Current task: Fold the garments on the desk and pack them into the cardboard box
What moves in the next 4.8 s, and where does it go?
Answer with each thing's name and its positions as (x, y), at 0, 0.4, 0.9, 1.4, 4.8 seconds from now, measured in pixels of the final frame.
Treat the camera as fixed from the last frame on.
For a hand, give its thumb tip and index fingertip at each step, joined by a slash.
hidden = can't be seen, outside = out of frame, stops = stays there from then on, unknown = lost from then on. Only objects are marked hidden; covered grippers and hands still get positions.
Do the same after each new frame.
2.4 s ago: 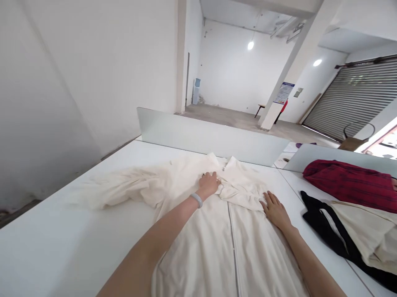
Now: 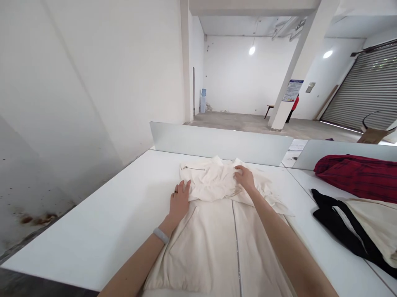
cream zip-up jacket: (225, 219) (225, 219) (226, 218) (227, 211) (235, 196)
left hand: (185, 199)/(190, 182) (184, 198)/(194, 187) (192, 202)/(196, 184) (213, 180)/(208, 174) (187, 154)/(186, 162)
right hand: (239, 174)/(237, 169) (246, 182)/(243, 178) (234, 183)/(235, 178) (234, 184)/(235, 177) (298, 166)/(291, 172)

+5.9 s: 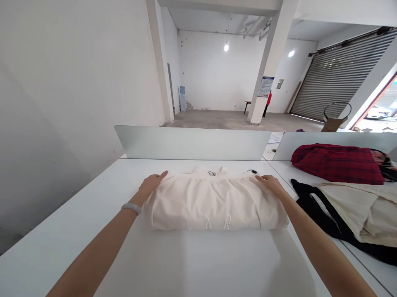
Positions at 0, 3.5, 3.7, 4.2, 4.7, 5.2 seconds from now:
cream zip-up jacket: (216, 202) (222, 279) (222, 279) (223, 269) (226, 276) (226, 276)
left hand: (165, 177)/(161, 182) (115, 278)/(117, 254) (187, 227)/(188, 218) (203, 208)/(201, 207) (230, 284)/(225, 244) outside/(225, 255)
right hand: (257, 179)/(260, 183) (335, 265)/(330, 250) (268, 221)/(263, 215) (252, 206)/(249, 206) (258, 275)/(248, 241) (304, 265)/(296, 246)

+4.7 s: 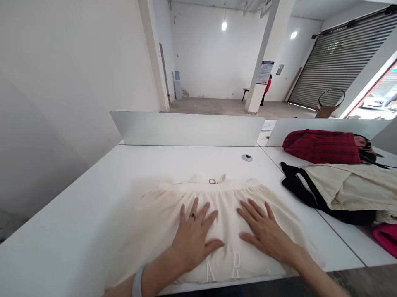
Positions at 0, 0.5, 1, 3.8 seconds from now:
cream zip-up jacket: (218, 227) (218, 227) (219, 233) (210, 216)
left hand: (220, 236)/(217, 210) (219, 248)/(217, 217) (241, 281)/(240, 239) (246, 278)/(231, 236)
right hand: (244, 231)/(237, 208) (280, 223)/(276, 210) (289, 213)/(288, 205) unknown

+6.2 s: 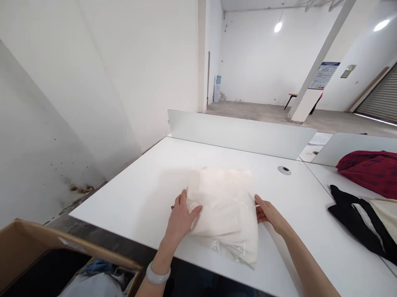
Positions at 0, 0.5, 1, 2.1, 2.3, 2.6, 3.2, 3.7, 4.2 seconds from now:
cream zip-up jacket: (222, 210) (234, 237) outside outside outside outside outside outside hidden
left hand: (198, 202)/(183, 188) (200, 232)/(196, 210) unknown
right hand: (254, 196)/(253, 210) (254, 212)/(260, 205) (130, 245)/(134, 227) outside outside outside/(69, 285) outside (148, 256)/(146, 263) (277, 234)/(276, 237)

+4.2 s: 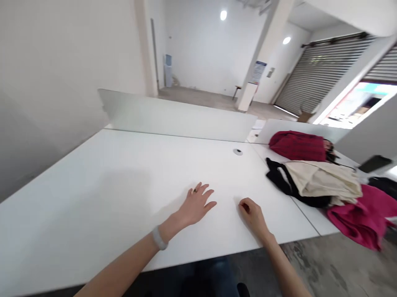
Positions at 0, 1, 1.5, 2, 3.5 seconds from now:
cream lace garment: (323, 180) (337, 157) (306, 183) (306, 179) (233, 179)
black garment with white trim: (287, 181) (310, 179) (271, 201) stops
left hand: (212, 202)/(212, 193) (240, 192)/(240, 184) (259, 193)/(258, 179) (279, 201)/(256, 178) unknown
right hand: (240, 206)/(239, 209) (354, 131)/(352, 129) (289, 190)/(284, 175) (327, 171)/(325, 169) (269, 165)/(266, 161)

